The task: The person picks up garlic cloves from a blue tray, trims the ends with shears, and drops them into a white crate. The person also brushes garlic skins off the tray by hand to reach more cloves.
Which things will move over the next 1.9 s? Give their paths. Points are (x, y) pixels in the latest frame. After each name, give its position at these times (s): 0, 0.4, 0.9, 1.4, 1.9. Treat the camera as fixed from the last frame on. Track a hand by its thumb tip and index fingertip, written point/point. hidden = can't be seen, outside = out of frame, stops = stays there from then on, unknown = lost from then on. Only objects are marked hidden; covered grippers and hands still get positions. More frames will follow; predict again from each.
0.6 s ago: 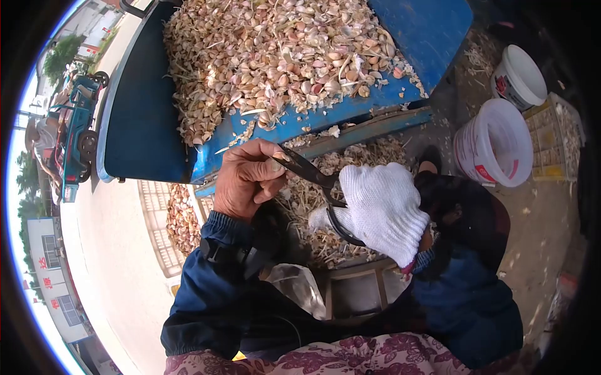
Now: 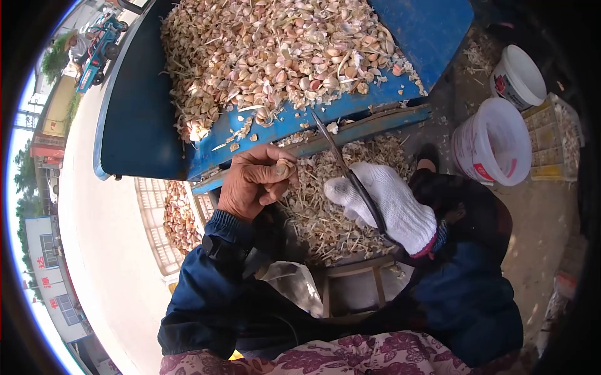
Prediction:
black metal shears: (349, 174) (363, 164) (365, 158) (353, 156) (325, 169)
garlic clove: hidden hidden hidden (255, 105) (272, 143)
left hand: (285, 165)/(290, 161) (248, 115)/(249, 121) (269, 107)/(260, 113) (256, 111)/(259, 103) (278, 162)/(285, 116)
right hand: (323, 189)/(355, 203) (342, 169)/(363, 204) (343, 170)/(369, 199) (332, 172)/(355, 188) (320, 211)/(359, 179)

